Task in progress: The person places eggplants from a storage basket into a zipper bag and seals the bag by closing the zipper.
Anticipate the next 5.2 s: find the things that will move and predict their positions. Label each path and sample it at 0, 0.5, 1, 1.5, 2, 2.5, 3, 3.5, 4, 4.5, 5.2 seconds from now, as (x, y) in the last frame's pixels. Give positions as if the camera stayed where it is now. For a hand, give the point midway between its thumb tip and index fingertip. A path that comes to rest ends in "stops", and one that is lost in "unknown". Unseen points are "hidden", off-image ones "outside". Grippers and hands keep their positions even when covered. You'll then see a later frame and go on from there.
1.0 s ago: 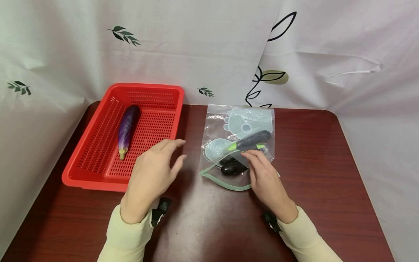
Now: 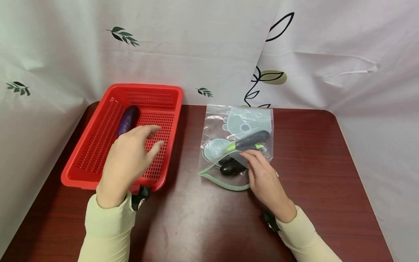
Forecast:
left hand: (155, 135) (141, 127) (132, 124) (123, 124) (119, 123) (120, 126) (121, 129) (120, 129) (121, 128) (121, 128) (118, 127)

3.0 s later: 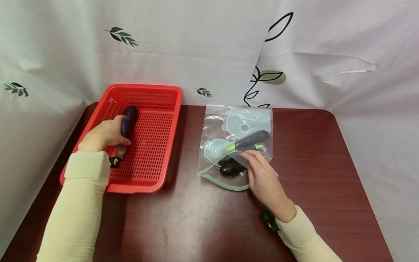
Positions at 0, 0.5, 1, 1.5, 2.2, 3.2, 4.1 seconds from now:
purple eggplant: (126, 130) (126, 130) (128, 130) (128, 129) (126, 127) (125, 125) (127, 121)
left hand: (120, 130) (119, 130) (120, 129) (120, 129) (117, 127) (115, 126) (114, 123)

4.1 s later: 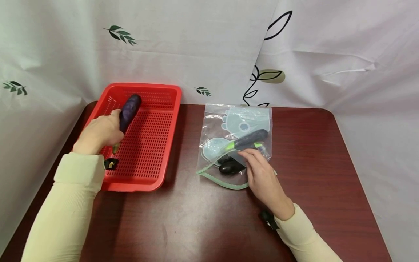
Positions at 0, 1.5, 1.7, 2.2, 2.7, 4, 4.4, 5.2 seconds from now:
purple eggplant: (126, 119) (133, 118) (135, 119) (141, 121) (148, 127) (172, 145) (180, 149) (193, 161)
left hand: (113, 122) (121, 121) (124, 122) (129, 125) (135, 132) (158, 152) (164, 157) (179, 168)

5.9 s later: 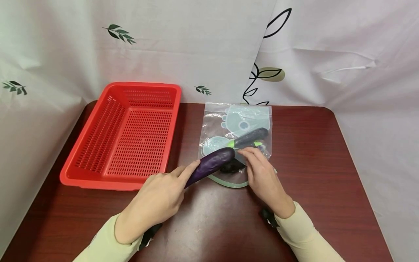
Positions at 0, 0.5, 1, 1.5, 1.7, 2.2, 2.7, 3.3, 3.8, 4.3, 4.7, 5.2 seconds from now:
purple eggplant: (200, 170) (206, 175) (210, 179) (214, 180) (215, 181) (220, 180) (223, 177) (227, 175) (231, 171) (235, 166) (237, 162) (239, 158)
dark eggplant with green stem: (239, 161) (239, 161) (239, 161) (239, 161) (239, 161) (239, 161) (239, 161) (237, 155) (236, 152) (237, 149) stops
dark eggplant with green stem: (249, 137) (249, 137) (249, 137) (249, 137) (249, 137) (249, 137) (249, 137) (249, 137) (248, 134) (246, 132) (245, 130) (244, 128)
left hand: (187, 176) (191, 181) (195, 185) (197, 185) (198, 186) (203, 185) (209, 184) (212, 181) (215, 177) (220, 173) (225, 168) (229, 165)

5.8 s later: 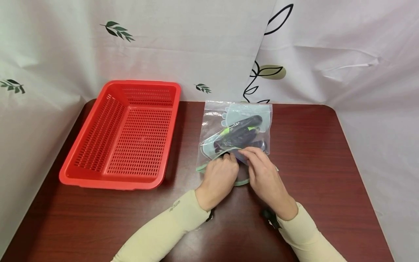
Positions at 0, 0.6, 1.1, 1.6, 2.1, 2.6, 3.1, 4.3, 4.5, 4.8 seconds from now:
left hand: (229, 161) (230, 159) (228, 159) (225, 161) (218, 174) (202, 184) (187, 177) (188, 182) (188, 183) (191, 181)
right hand: (242, 157) (242, 157) (242, 157) (243, 161) (241, 160) (235, 170) (232, 178) (273, 179) (277, 178) (280, 174)

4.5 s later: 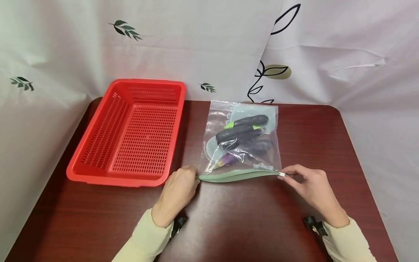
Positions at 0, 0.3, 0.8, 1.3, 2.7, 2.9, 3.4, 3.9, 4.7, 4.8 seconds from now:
left hand: (192, 182) (195, 180) (222, 164) (260, 162) (279, 161) (280, 162) (279, 161) (276, 162) (272, 162) (271, 161)
right hand: (281, 178) (285, 173) (293, 168) (293, 166) (289, 165) stops

